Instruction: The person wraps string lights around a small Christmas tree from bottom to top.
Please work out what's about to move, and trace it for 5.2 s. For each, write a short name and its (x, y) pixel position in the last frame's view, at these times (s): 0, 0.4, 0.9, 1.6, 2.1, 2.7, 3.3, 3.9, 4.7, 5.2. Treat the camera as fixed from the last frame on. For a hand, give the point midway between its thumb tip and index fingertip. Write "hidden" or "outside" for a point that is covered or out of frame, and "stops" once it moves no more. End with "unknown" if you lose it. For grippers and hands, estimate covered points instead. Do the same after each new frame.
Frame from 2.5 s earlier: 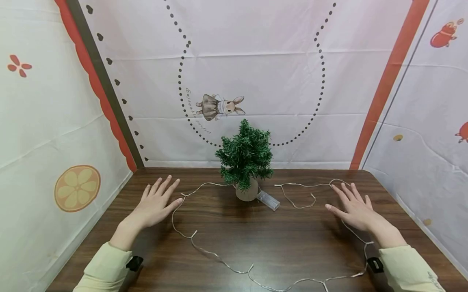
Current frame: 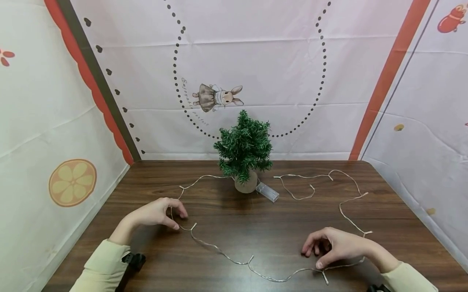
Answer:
white string lights with battery box: (248, 264) (248, 264) (248, 263) (253, 254) (253, 251) (253, 246) (265, 216) (279, 196) (283, 178) (284, 168)
left hand: (179, 223) (175, 229) (173, 231) (173, 230) (174, 229) (175, 223) (180, 207) (178, 193) (174, 186) (174, 176)
right hand: (309, 260) (314, 269) (317, 270) (324, 269) (332, 270) (335, 246) (352, 211) (370, 190) (394, 166) (405, 152)

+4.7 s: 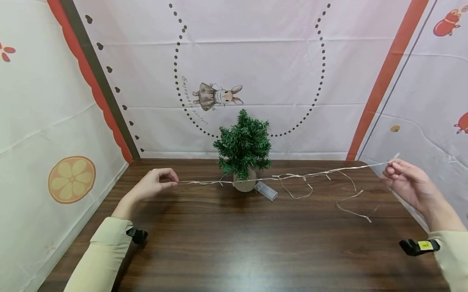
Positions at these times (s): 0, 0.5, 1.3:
white string lights with battery box: (282, 177) (283, 168) (289, 175)
left hand: (173, 183) (173, 174) (174, 171)
right hand: (390, 166) (401, 152) (431, 155)

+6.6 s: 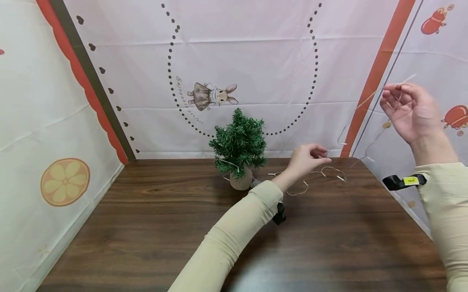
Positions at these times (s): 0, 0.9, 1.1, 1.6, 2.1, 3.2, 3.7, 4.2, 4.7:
white string lights with battery box: (323, 170) (299, 172) (291, 172) (286, 172) (285, 172) (283, 171) (282, 170) (281, 170) (257, 111)
left hand: (328, 156) (316, 121) (308, 108) (287, 94) (263, 85) (223, 96) (211, 102) (204, 101) (204, 104)

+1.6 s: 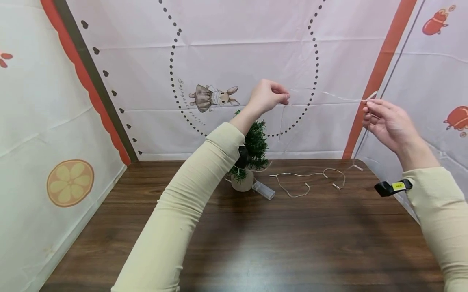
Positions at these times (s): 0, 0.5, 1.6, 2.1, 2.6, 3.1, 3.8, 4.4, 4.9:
white string lights with battery box: (287, 174) (285, 174) (284, 172) (283, 171) (281, 171) (258, 112) (281, 171) (281, 172) (260, 137)
left hand: (287, 95) (263, 86) (224, 98) (213, 104) (205, 103) (205, 106) (202, 107) (188, 112) (185, 127)
right hand: (365, 104) (353, 103) (338, 100) (329, 96) (324, 96) (321, 94) (326, 90) (321, 107) (322, 128)

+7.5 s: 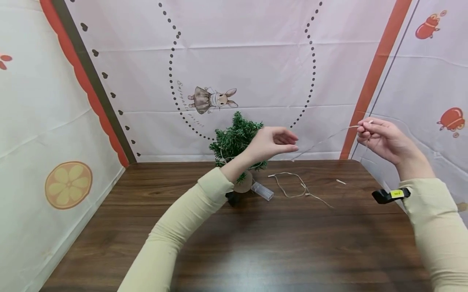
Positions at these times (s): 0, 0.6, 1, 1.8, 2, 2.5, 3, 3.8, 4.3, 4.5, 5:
white string lights with battery box: (294, 159) (289, 165) (287, 166) (288, 147) (285, 142) (278, 136) (277, 134) (269, 128) (267, 134) (266, 133) (262, 140)
left hand: (295, 144) (319, 140) (317, 141) (296, 112) (287, 106) (269, 101) (267, 98) (258, 95) (260, 97) (259, 98) (247, 100)
right hand: (362, 126) (349, 122) (344, 122) (349, 130) (356, 135) (371, 143) (371, 150) (371, 140) (363, 119) (360, 114) (350, 112)

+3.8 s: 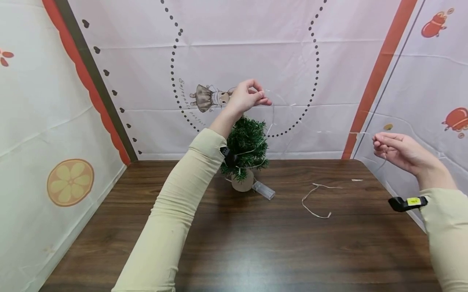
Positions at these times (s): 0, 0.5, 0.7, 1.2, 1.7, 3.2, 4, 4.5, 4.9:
white string lights with battery box: (271, 127) (269, 133) (268, 132) (264, 139) (262, 140) (261, 141) (261, 148) stops
left hand: (261, 93) (263, 96) (262, 96) (249, 99) (236, 103) (208, 119) (203, 142) (209, 152) (218, 153)
right hand: (375, 141) (367, 118) (364, 114) (353, 112) (347, 111) (322, 126) (324, 145) (336, 147) (351, 141)

